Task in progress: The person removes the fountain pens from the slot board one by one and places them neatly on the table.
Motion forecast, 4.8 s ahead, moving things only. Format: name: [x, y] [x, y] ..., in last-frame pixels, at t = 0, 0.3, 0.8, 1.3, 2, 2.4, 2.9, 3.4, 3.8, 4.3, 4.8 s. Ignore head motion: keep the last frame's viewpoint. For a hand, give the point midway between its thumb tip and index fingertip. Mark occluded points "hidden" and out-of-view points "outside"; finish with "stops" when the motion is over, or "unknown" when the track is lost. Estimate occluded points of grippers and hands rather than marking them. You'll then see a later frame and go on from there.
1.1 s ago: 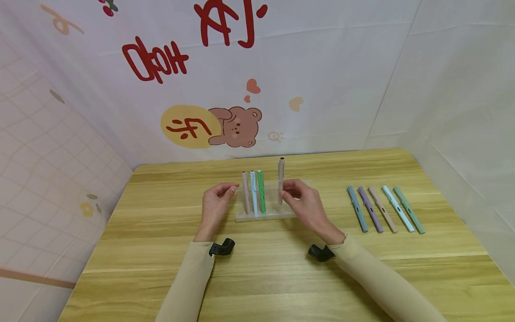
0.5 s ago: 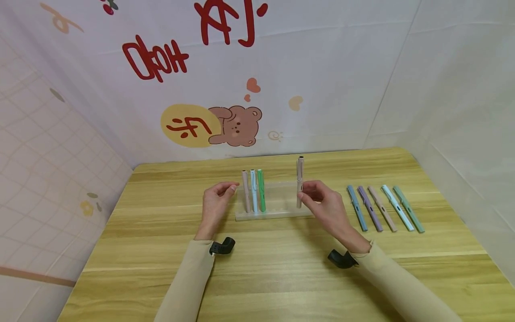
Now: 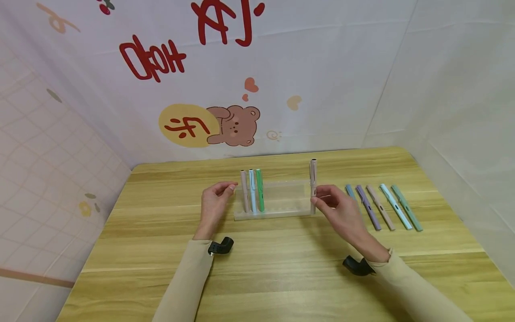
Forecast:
beige fountain pen: [313, 187] [333, 184] [348, 184] [353, 189] [348, 202] [345, 205] stops
right hand: [315, 198] [326, 198] [342, 198] [348, 202] [348, 210] [347, 214] [346, 214] [343, 216] [343, 217] [343, 217] [347, 209]

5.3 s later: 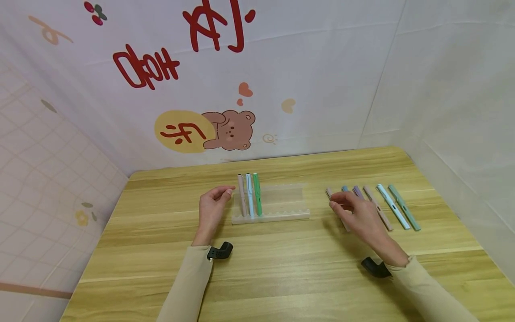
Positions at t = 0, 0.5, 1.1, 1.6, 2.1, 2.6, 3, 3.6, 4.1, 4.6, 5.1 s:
bright green fountain pen: [257, 194] [257, 194] [257, 194] [257, 194] [257, 194] [257, 194] [259, 194] [266, 187] [285, 189] [305, 189] [319, 191]
right hand: [333, 203] [302, 205] [279, 204] [267, 203] [261, 203] [257, 205] [258, 204] [264, 196] [284, 199] [305, 199] [321, 200]

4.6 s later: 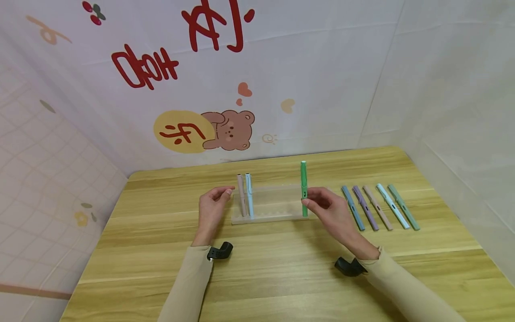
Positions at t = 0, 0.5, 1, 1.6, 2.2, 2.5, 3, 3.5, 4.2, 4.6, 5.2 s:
bright green fountain pen: [304, 189] [318, 190] [324, 198] [326, 206] [333, 207] [337, 207] [333, 207] stops
right hand: [305, 199] [320, 199] [326, 204] [327, 212] [334, 214] [338, 213] [335, 215] [336, 216] [336, 202] [316, 202] [284, 204]

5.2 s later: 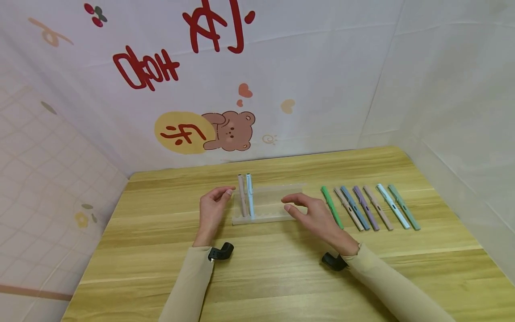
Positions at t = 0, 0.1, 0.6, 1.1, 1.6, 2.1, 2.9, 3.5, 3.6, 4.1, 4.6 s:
light blue fountain pen: [250, 196] [250, 196] [250, 196] [250, 196] [250, 196] [250, 196] [250, 196] [253, 190] [253, 190] [256, 188] [265, 187]
right hand: [284, 205] [280, 204] [266, 205] [257, 204] [251, 202] [250, 205] [250, 206] [253, 199] [253, 198] [255, 198] [265, 197]

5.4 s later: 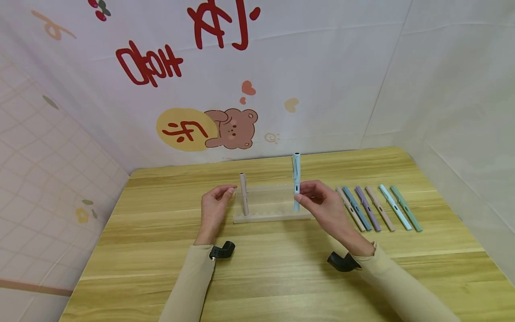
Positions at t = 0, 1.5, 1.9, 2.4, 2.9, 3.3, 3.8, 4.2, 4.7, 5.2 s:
light blue fountain pen: [297, 182] [363, 189] [385, 193] [406, 196] [419, 200] [420, 206] [418, 206] stops
right hand: [298, 194] [367, 198] [390, 203] [411, 204] [424, 208] stops

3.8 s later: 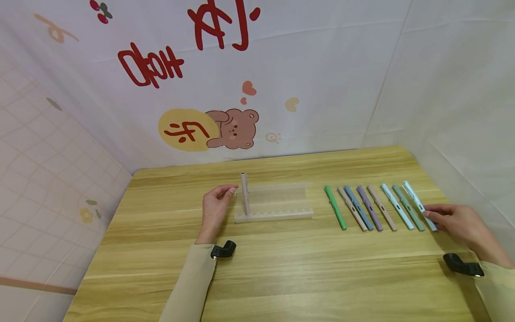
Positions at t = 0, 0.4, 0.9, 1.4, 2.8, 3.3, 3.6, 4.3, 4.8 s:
right hand: [430, 210] [428, 209] [427, 210] [427, 210] [382, 186] [333, 195] [313, 199] [275, 201] [258, 203]

